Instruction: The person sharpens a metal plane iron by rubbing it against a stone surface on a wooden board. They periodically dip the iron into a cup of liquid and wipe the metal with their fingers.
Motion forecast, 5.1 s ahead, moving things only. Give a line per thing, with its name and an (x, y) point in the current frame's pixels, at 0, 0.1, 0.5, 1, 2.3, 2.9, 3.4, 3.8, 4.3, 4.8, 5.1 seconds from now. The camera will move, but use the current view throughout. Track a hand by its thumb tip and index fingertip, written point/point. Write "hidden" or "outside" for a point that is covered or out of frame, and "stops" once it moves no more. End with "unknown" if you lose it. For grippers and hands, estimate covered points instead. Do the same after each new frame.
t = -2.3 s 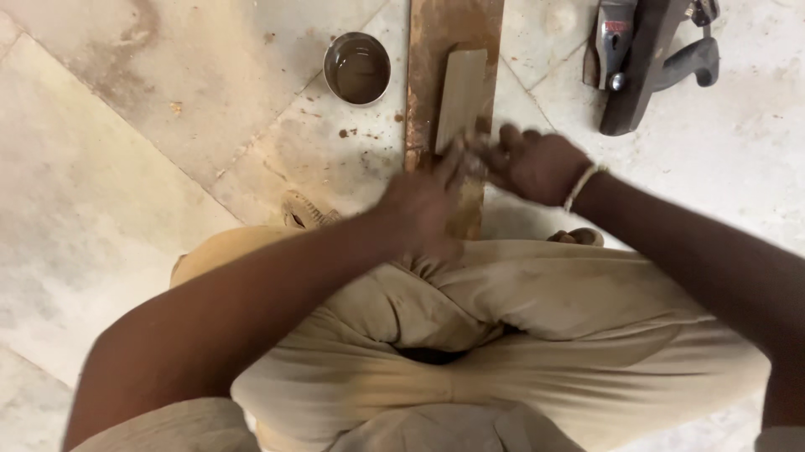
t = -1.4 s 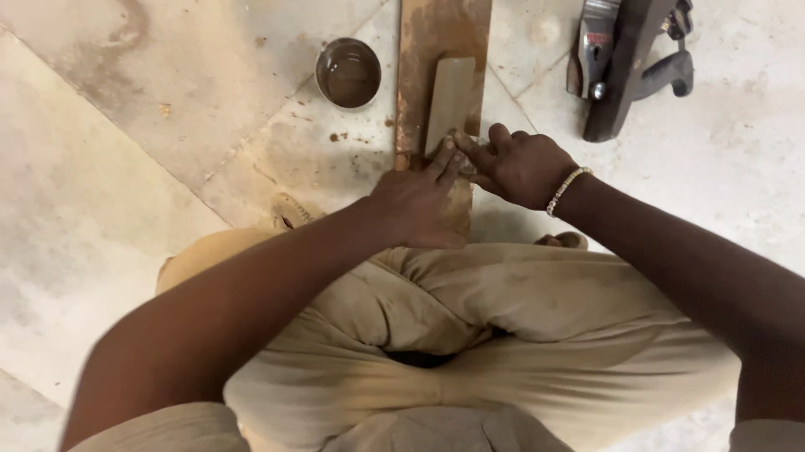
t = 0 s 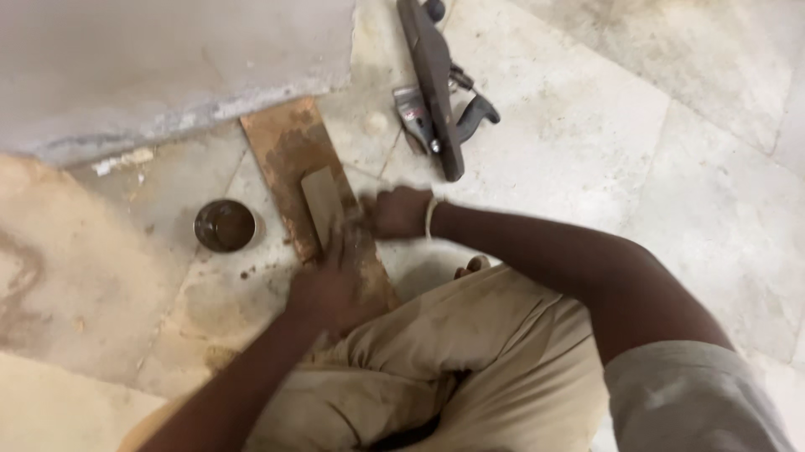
slotted metal plane iron: (361, 220) (362, 190) (344, 185) (344, 192) (346, 226) (347, 222) (330, 192) (349, 201) (346, 199) (348, 204) (343, 206)
left hand: (373, 296)/(351, 222) (373, 269)/(344, 203) (367, 253)/(335, 189) (362, 267)/(332, 208) (353, 310)/(326, 229) (336, 298)/(321, 228) (347, 264)/(305, 193) (350, 275)/(319, 197) (361, 280)/(324, 203) (361, 283)/(330, 209) (343, 289)/(320, 210)
right hand: (369, 225)/(359, 203) (365, 209)/(354, 186) (359, 203)/(337, 178) (361, 216)/(337, 194) (363, 234)/(333, 216) (356, 239)/(338, 205) (359, 199)/(323, 193) (377, 210)/(340, 198) (378, 210)/(342, 195) (376, 213)/(344, 199) (371, 208)/(343, 202)

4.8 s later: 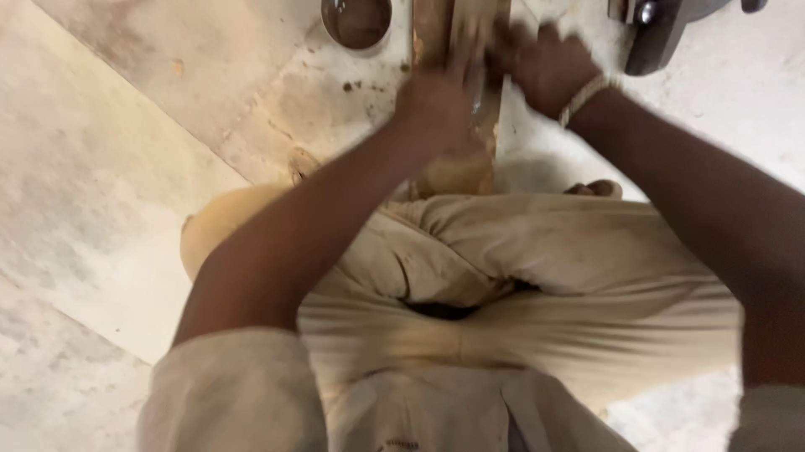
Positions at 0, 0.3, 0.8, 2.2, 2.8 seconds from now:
slotted metal plane iron: (496, 53) (489, 54) (486, 4) (500, 6) (493, 54)
left hand: (474, 156)/(473, 52) (452, 155)/(463, 48) (453, 99)/(454, 8) (470, 106)/(471, 6) (461, 134)/(464, 50)
right hand: (519, 79)/(490, 46) (516, 71)/(486, 49) (511, 40)/(491, 20) (524, 23)/(497, 11) (534, 55)/(485, 42)

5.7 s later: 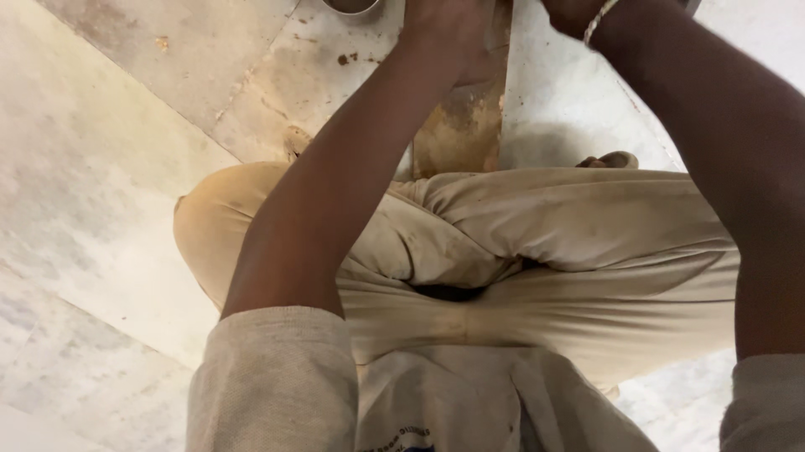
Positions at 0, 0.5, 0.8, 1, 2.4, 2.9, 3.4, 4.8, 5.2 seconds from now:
slotted metal plane iron: hidden hidden (509, 16) (512, 4) (498, 48) outside outside (538, 168) (582, 103)
left hand: (472, 99)/outside (467, 84)/outside (457, 121)/(473, 19) (458, 117)/(461, 25) (485, 142)/(478, 40) (493, 74)/outside (498, 89)/outside (505, 223)/(517, 162) outside/(550, 1)

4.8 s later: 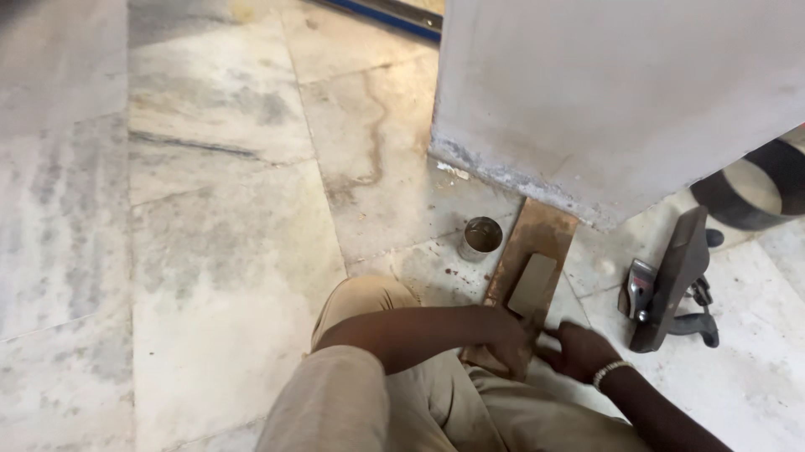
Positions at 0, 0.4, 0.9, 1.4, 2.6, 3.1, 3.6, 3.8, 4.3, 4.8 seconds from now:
slotted metal plane iron: (547, 339) (582, 277) (554, 277) (556, 261) (550, 253) (562, 247) (560, 248) (559, 247) (558, 247) (554, 259)
left hand: (518, 372)/(532, 331) (574, 223)/(568, 228) (553, 221)/(552, 227) (536, 217)/(536, 218) (549, 210)/(549, 213) (536, 212)/(536, 211) (552, 228)/(559, 199) (554, 228)/(558, 199) (553, 231)/(558, 197) (550, 236)/(548, 208)
right hand: (540, 345)/(542, 325) (592, 264)/(561, 274) (567, 247)/(537, 253) (578, 242)/(546, 253) (567, 234)/(535, 247) (583, 229)/(549, 240) (586, 233)/(546, 244) (586, 233)/(546, 244) (584, 234)/(542, 246) (572, 248)/(537, 253)

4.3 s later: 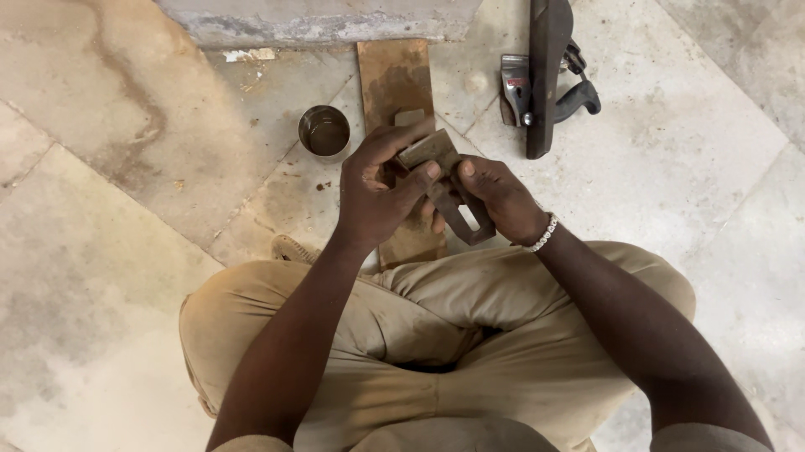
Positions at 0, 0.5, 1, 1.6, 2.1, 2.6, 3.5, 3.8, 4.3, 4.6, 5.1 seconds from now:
slotted metal plane iron: (445, 185) (447, 194) (432, 199) (422, 183) (417, 180) (410, 189) (418, 182) (431, 190) (426, 206) stops
left hand: (433, 168)/(426, 122) (433, 174)/(420, 137) (394, 158)/(390, 169) (386, 150)/(387, 160) (378, 138)/(373, 147) (379, 136)/(373, 141) (377, 135)/(367, 140) (381, 142)/(377, 152) (360, 150)/(362, 165) (363, 155)/(365, 165) (368, 143)/(364, 162)
right hand: (468, 162)/(430, 185) (462, 174)/(429, 188) (443, 174)/(411, 207) (432, 185)/(404, 189) (434, 187)/(453, 180) (408, 208)/(402, 210) (432, 180)/(404, 196) (452, 173)/(416, 201) (464, 182)/(426, 218) stops

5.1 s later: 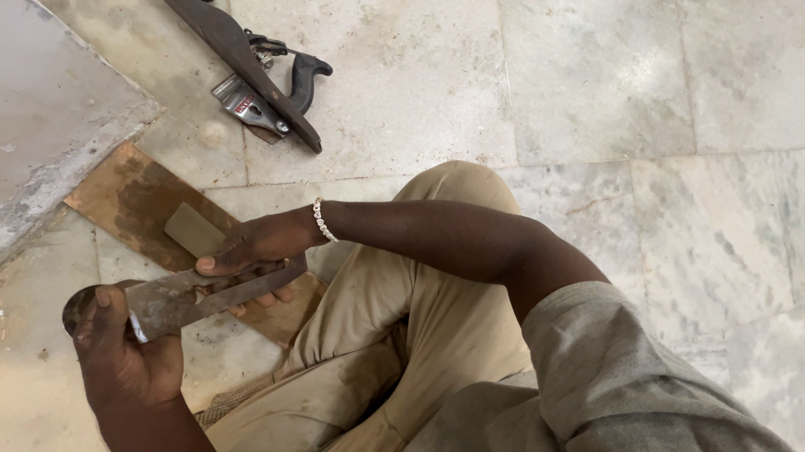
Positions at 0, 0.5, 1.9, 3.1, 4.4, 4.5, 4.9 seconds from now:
slotted metal plane iron: (214, 290) (216, 287) (216, 284) (57, 329) (172, 247) (184, 245) (226, 224)
left hand: (103, 296)/(124, 309) (113, 290)/(137, 299) (157, 279)/(158, 277) outside outside (17, 304)/outside (252, 285)/(204, 241)
right hand: (199, 263)/(224, 304) (202, 274)/(236, 308) (206, 289)/(237, 308) (98, 289)/(81, 285) (185, 237)/(178, 222) (199, 236)/(190, 225) (251, 213)/(225, 220)

